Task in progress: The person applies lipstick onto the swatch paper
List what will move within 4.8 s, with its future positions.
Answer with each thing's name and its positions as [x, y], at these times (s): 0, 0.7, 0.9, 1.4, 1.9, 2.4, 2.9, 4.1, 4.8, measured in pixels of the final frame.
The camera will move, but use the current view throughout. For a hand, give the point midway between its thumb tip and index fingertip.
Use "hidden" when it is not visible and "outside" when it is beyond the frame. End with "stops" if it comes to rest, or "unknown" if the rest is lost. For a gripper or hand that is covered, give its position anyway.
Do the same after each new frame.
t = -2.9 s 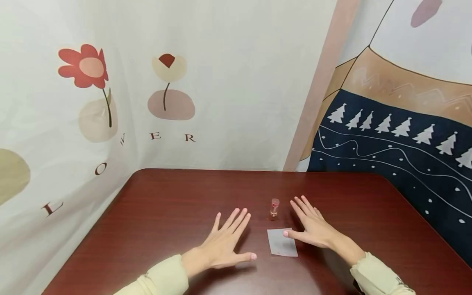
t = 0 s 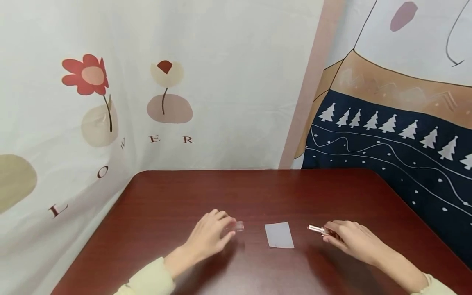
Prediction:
red lipstick in gold tube: [320, 230] [303, 223] [301, 224] [299, 225] [295, 229] [297, 233] [298, 235] [304, 222] [293, 222]
left hand: [231, 231] [235, 233] [235, 233] [267, 227] [290, 225] [290, 229] [291, 228] [274, 233] [268, 236]
right hand: [313, 238] [297, 233] [296, 234] [294, 234] [291, 241] [292, 242] [291, 241] [299, 225] [290, 223]

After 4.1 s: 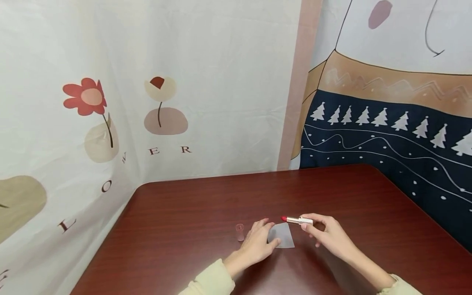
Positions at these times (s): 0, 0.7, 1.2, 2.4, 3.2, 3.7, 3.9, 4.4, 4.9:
red lipstick in gold tube: [299, 220] [290, 222] [287, 223] [289, 220] [288, 221] stops
right hand: [294, 224] [287, 223] [284, 223] [287, 222] [286, 223] stops

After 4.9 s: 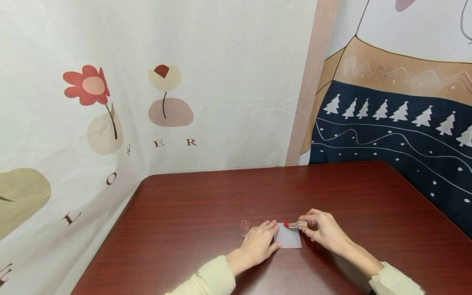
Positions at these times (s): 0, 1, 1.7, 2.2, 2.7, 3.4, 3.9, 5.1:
red lipstick in gold tube: [297, 225] [298, 227] [299, 231] [299, 233] [299, 236] [300, 238] [301, 241] [302, 247]
right hand: [294, 226] [295, 229] [296, 232] [296, 234] [296, 237] [297, 240] [298, 242] [300, 248]

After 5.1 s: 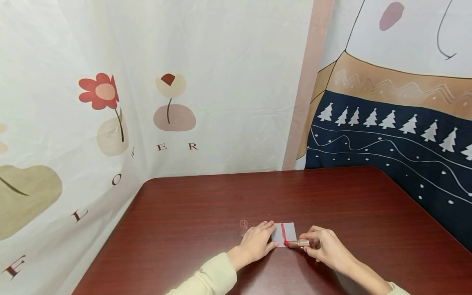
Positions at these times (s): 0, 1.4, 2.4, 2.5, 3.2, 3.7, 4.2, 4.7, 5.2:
red lipstick in gold tube: [298, 243] [295, 224] [286, 234] [287, 235] [287, 238] [283, 240] [288, 245] [291, 245] [296, 236]
right hand: [295, 245] [297, 228] [286, 239] [286, 241] [285, 245] [283, 247] [288, 253] [290, 253] [292, 244]

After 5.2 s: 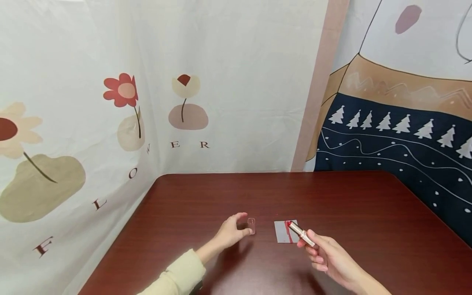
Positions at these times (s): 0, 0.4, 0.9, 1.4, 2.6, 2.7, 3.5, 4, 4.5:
red lipstick in gold tube: [302, 234] [298, 230] [296, 231] [299, 234] [297, 235] [297, 234] [296, 237] [291, 235] [297, 218]
clear pink lipstick cap: [251, 225] [257, 223] [271, 226] [272, 230] [269, 230] [269, 231] [271, 233] [281, 232] [286, 213]
left hand: [244, 224] [253, 231] [265, 230] [267, 234] [265, 235] [265, 235] [266, 237] [277, 238] [282, 220]
right hand: [299, 241] [294, 236] [294, 236] [295, 238] [296, 240] [296, 240] [295, 242] [291, 239] [297, 226]

